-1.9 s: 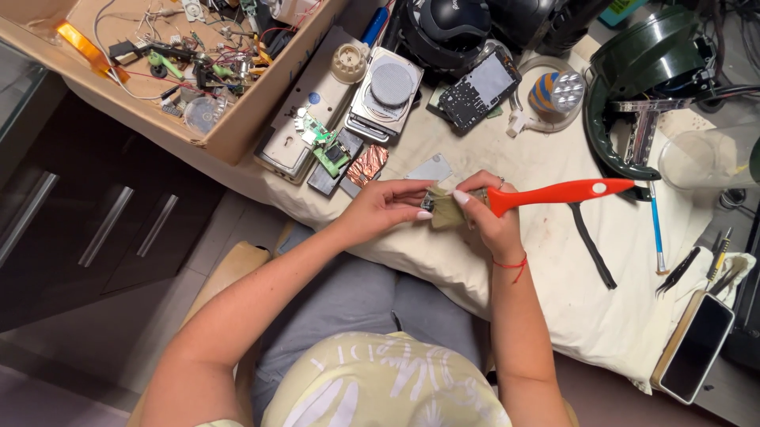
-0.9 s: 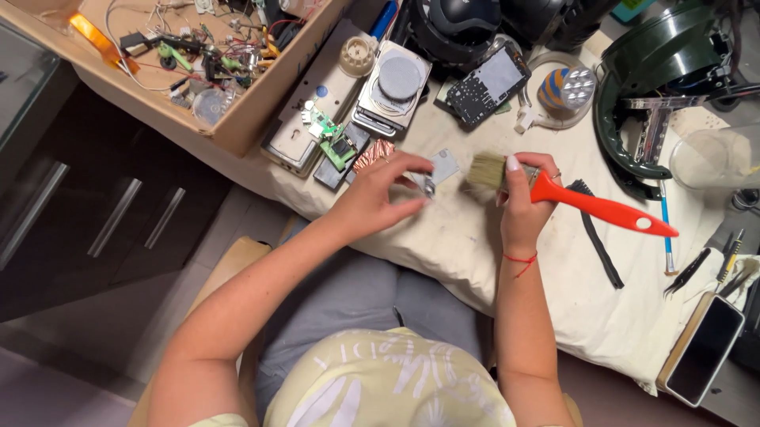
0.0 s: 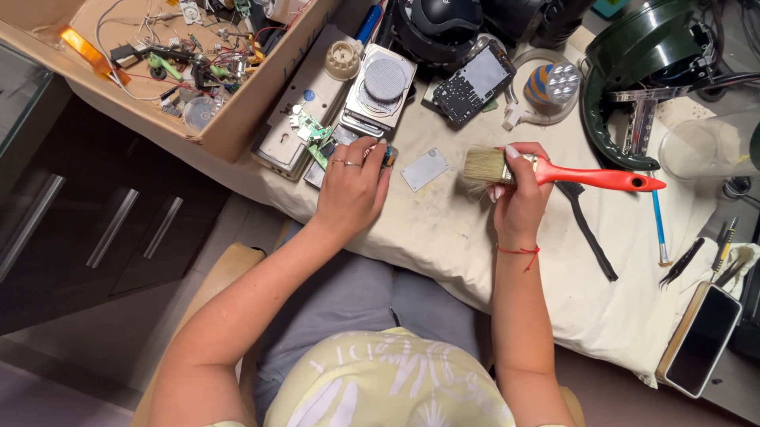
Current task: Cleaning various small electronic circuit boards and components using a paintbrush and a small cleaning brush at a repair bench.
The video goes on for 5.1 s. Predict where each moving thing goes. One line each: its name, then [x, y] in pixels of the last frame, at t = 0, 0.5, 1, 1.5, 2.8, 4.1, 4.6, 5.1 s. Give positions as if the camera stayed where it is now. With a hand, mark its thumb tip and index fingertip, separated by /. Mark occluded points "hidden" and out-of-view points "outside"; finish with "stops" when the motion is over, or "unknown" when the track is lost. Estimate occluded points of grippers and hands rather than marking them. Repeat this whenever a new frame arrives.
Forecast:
red-handled paintbrush: [562, 174] [560, 175] [519, 175] [488, 176] [512, 163] [576, 173] [572, 173] [541, 167]
thin grey rectangular plate: [424, 170] [426, 167] [426, 170] [425, 158] [424, 171] [434, 165] [433, 186] [434, 178]
left hand: [387, 166]/[383, 146] [414, 196]/[414, 180] [432, 234]/[433, 209] [433, 242]/[435, 211] [428, 233]/[433, 207] [434, 192]/[444, 168] [414, 188]/[411, 166] [425, 209]/[413, 151]
right hand: [513, 149]/[507, 151] [508, 149]/[505, 150] [459, 153]/[471, 143] [426, 179]/[432, 165] [452, 156]/[458, 145] [530, 138]/[534, 137] [519, 140]/[523, 138] [480, 152]/[482, 146]

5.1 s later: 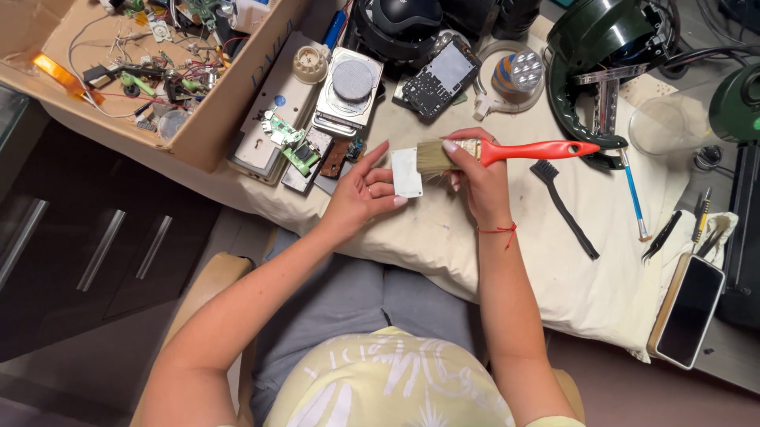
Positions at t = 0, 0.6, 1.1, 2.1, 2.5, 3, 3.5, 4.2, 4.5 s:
red-handled paintbrush: [506, 152] [475, 170] [468, 173] [483, 177] [488, 175] [502, 169] [486, 160] [478, 159] [506, 151]
thin grey rectangular plate: [406, 172] [402, 178] [401, 173] [401, 177] [393, 172] [399, 172] [398, 183] [398, 184] [369, 186]
left hand: [401, 203]/[385, 148] [406, 210]/[389, 155] [399, 208]/[389, 157] [401, 206]/[381, 156] [401, 202]/[377, 152] [400, 202]/[375, 152] [404, 210]/[384, 154] [404, 213]/[385, 162] [364, 212]/[362, 163]
right hand: [446, 142]/[449, 137] [408, 177]/[412, 162] [407, 184]/[407, 174] [427, 157]/[430, 151] [428, 163]/[431, 159] [441, 155]/[443, 151] [424, 168]/[427, 161] [419, 187]/[416, 177] [444, 153]/[447, 148]

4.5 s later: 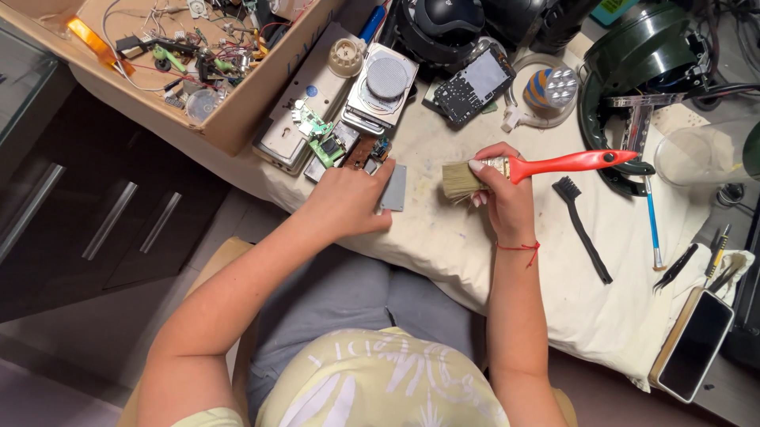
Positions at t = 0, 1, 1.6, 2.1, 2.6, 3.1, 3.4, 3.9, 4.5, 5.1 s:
red-handled paintbrush: [537, 167] [542, 168] [540, 169] [533, 172] [537, 179] [541, 177] [538, 181] [472, 241] [474, 231] [491, 212]
thin grey rectangular plate: [393, 187] [389, 172] [379, 160] [376, 173] stops
small black component: [128, 44] [128, 44] [128, 44] [128, 44] hidden hidden hidden hidden [409, 145] [436, 172]
left hand: [386, 213]/[388, 163] [391, 195]/[383, 165] [375, 183]/[386, 166] [308, 105]/[304, 107] [143, 25]/[143, 12] [149, 81]/[132, 51] [143, 78]/[131, 49] [198, 4]/outside [413, 157]/[411, 126] [438, 185]/[441, 153]
right hand: [473, 162]/[476, 157] [478, 157]/[482, 154] [476, 156]/[479, 154] [477, 156]/[480, 154] [482, 156]/[485, 159] [484, 157]/[488, 158] [476, 161]/[482, 161] [444, 186]/[447, 183] [446, 177]/[451, 174] [462, 164]/[469, 161]

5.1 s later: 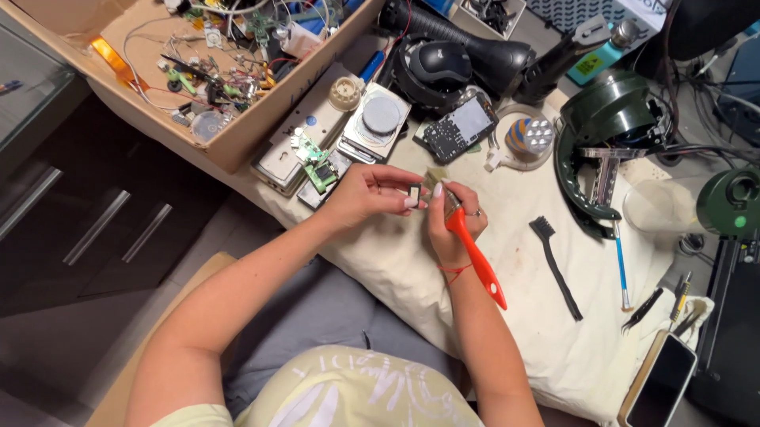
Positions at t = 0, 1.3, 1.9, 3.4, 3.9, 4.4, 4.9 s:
red-handled paintbrush: [465, 237] [508, 209] [521, 205] [492, 237] stops
small black component: [414, 195] [411, 197] [415, 201] [409, 218] [398, 225] [394, 223] [392, 222]
black cleaning brush: [555, 268] [555, 268] [555, 268] [560, 257] [444, 262] [432, 254] [433, 249]
left hand: [415, 207]/[421, 178] [414, 209]/[415, 186] [418, 214]/[420, 192] [415, 233]/[411, 207] [403, 239]/[397, 217] stops
right hand: [440, 190]/[446, 187] [449, 188]/[452, 183] [462, 185]/[465, 181] [554, 257]/[557, 261] [446, 276]/[432, 252] [441, 269]/[425, 250] [435, 259]/[419, 238]

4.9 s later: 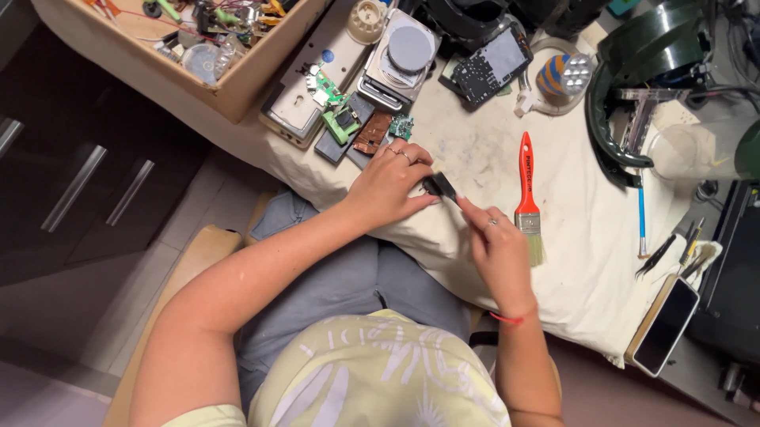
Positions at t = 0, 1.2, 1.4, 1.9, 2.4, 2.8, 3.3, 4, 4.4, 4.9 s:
small black component: [430, 185] [431, 182] [435, 183] [435, 189] [433, 193] [431, 189] [428, 187] [432, 181] [429, 174] [422, 170]
black cleaning brush: [468, 211] [471, 222] [497, 210] [519, 209] [491, 212] [482, 211] [486, 207] [464, 205] [496, 187] [489, 185]
left hand: [433, 199]/[427, 176] [429, 188]/[441, 176] [433, 195]/[444, 177] [430, 190]/[446, 181] [427, 190]/[444, 185] [424, 186]/[442, 181] [426, 188]/[442, 179] [427, 184]/[441, 174] [435, 189]/[442, 162] [423, 180]/[435, 156]
right hand: [474, 223]/[458, 201] [453, 213]/[470, 232] [475, 202]/[496, 218] [497, 197]/[514, 216] [470, 206]/[489, 220] [460, 202]/[475, 216] [463, 201]/[482, 212] [437, 202]/[462, 206] [471, 180]/[491, 189] [456, 180]/[480, 186]

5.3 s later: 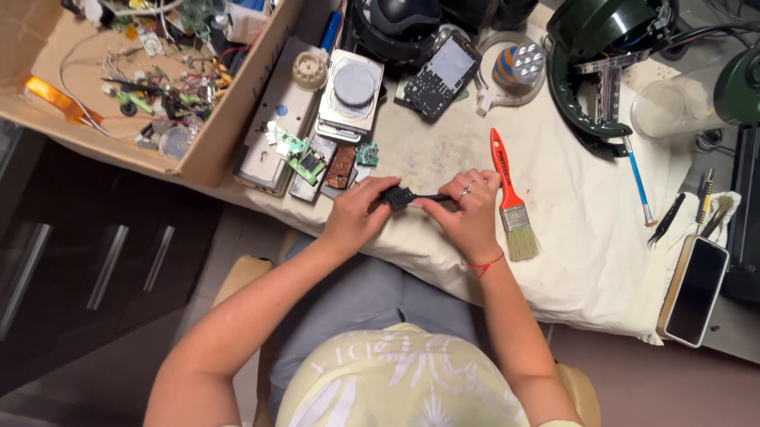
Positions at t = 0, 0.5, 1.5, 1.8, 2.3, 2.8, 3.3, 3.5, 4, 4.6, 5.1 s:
red-handled paintbrush: [509, 196] [509, 196] [509, 196] [509, 196] [509, 196] [509, 196] [509, 196] [509, 196] [500, 210] [482, 202] [498, 198]
black cleaning brush: [442, 197] [440, 208] [448, 214] [463, 210] [450, 217] [443, 222] [558, 200] [555, 198] [539, 214] stops
left hand: [386, 199]/[399, 182] [385, 200]/[401, 185] [408, 212]/[407, 187] [408, 213]/[403, 188] [397, 209]/[403, 192] [396, 212]/[405, 197] [403, 203]/[402, 179] [402, 202]/[403, 174] [400, 205]/[403, 180] [393, 205]/[407, 183] [400, 206]/[409, 180]
right hand: [413, 201]/[441, 201] [406, 210]/[439, 209] [424, 205]/[443, 217] [439, 203]/[456, 216] [422, 212]/[446, 219] [410, 217]/[443, 219] [545, 186]/[560, 192] [539, 190]/[565, 183] [491, 211]/[500, 227] [473, 190]/[468, 198] [487, 183]/[486, 192]

